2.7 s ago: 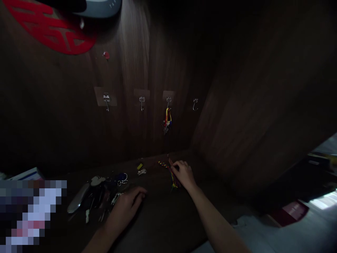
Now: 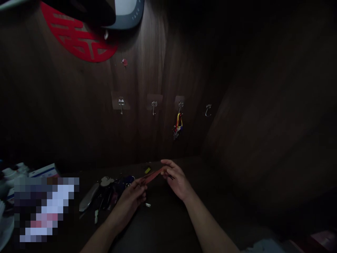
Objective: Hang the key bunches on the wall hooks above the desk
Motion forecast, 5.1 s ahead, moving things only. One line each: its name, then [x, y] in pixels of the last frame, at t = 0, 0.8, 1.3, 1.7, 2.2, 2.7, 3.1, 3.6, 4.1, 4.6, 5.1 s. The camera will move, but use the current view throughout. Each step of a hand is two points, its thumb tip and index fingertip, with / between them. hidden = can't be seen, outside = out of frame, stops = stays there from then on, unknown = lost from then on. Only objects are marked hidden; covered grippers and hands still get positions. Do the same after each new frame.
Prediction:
key with orange-brown strap: [154, 176] [188, 119] [178, 118] [176, 123] [180, 124] stops
keys on red cord with yellow beads: [179, 175] [179, 175] [179, 175] [179, 175] [179, 175] [179, 175] [169, 170] [168, 168] [151, 181] [156, 181] [149, 177]
left hand: [145, 185]/[146, 178] [149, 187]/[150, 186] [148, 187]/[150, 186] [149, 188]/[151, 187] [149, 190]/[152, 188] [151, 192]/[153, 190] [156, 204]/[159, 202] [155, 203]/[158, 202] [153, 201]/[155, 184] [147, 188]/[149, 190] [132, 177]/[136, 177]
right hand: [166, 168]/[162, 162] [188, 123]/[188, 116] [179, 114]/[179, 111] [176, 121]/[180, 117] [184, 135]/[184, 128] [178, 157]/[173, 157] [172, 170]/[167, 167] [171, 170]/[165, 163] [160, 183]/[154, 177] [164, 169]/[161, 173] [156, 183]/[158, 177]

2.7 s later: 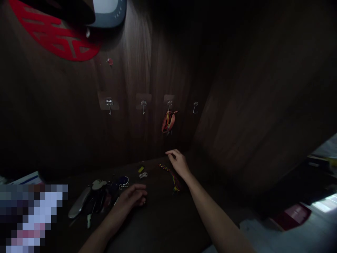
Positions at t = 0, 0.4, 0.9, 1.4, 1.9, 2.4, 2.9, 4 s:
keys on red cord with yellow beads: [170, 171] [161, 166] [161, 165] [145, 178] [150, 178] [142, 175] [150, 168] [151, 167]
left hand: [144, 190]/[147, 188] [150, 200]/[152, 199] [148, 200]/[152, 198] [146, 198]/[147, 182] [140, 186]/[142, 188] [124, 177]/[129, 177] [125, 177]/[136, 173] [128, 178]/[136, 180]
right hand: [170, 154]/[165, 154] [164, 167]/[160, 165] [163, 167]/[158, 161] [152, 180]/[146, 174] [156, 167]/[153, 170] [149, 181]/[151, 175] [162, 159]/[160, 171] [162, 159]/[160, 169]

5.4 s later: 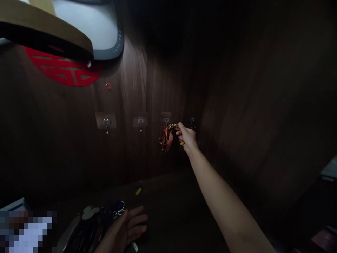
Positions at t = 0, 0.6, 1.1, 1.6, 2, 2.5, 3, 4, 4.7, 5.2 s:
keys on red cord with yellow beads: [171, 128] [167, 149] [168, 155] stops
small key with yellow tag: [138, 191] [138, 191] [138, 191] [138, 191] [138, 191] [138, 191] [138, 191] [139, 195] [114, 217] [110, 219]
left hand: [125, 207]/[141, 208] [130, 210]/[142, 210] [131, 211]/[144, 211] [141, 227]/[148, 223] [149, 246]/[152, 246] outside outside [92, 233]/[101, 227] [107, 232]/[111, 214] [105, 228]/[111, 216]
right hand: [179, 122]/[176, 129] [165, 151]/[164, 155] [173, 161]/[169, 164] [168, 180]/[167, 180] [159, 191]/[158, 191] [152, 205]/[147, 206] [151, 204]/[147, 206] [141, 198]/[139, 195] [114, 215]/[117, 216] [114, 211]/[114, 215]

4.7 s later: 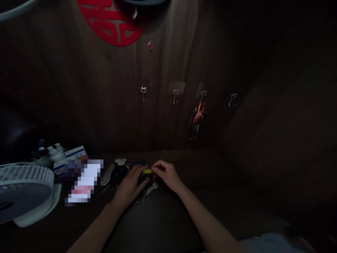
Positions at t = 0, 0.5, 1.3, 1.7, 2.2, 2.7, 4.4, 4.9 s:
small key with yellow tag: [148, 171] [146, 171] [144, 172] [144, 172] [166, 148] [176, 133] [180, 103] [176, 107]
right hand: [151, 169]/[152, 170] [152, 166]/[150, 169] [149, 172]/[147, 170] [150, 173]/[151, 173] [173, 146]/[173, 147] [178, 126]/[178, 127] [183, 104]/[182, 102] [177, 107]/[176, 105]

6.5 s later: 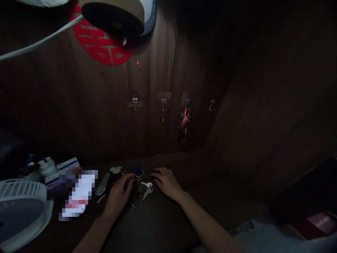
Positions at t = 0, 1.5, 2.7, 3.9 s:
left hand: [133, 180]/[135, 176] [143, 183]/[147, 176] [143, 184]/[147, 182] [143, 181]/[144, 183]
right hand: [155, 179]/[149, 176] [147, 186]/[147, 172] [150, 179]/[148, 178] [147, 179]/[148, 179]

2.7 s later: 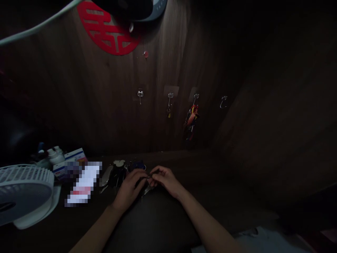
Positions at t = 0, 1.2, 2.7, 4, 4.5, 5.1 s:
small dark keys on ring: [149, 178] [147, 176] [173, 110] [168, 111] stops
left hand: [145, 179]/[149, 178] [144, 177]/[146, 179] [145, 173]/[143, 185] [142, 171]/[144, 179] [126, 167]/[128, 163] [131, 178]/[132, 179]
right hand: [151, 175]/[150, 174] [149, 175]/[150, 174] [176, 104]/[176, 107] [164, 145]/[164, 147] [150, 176]/[147, 177] [150, 181]/[147, 182]

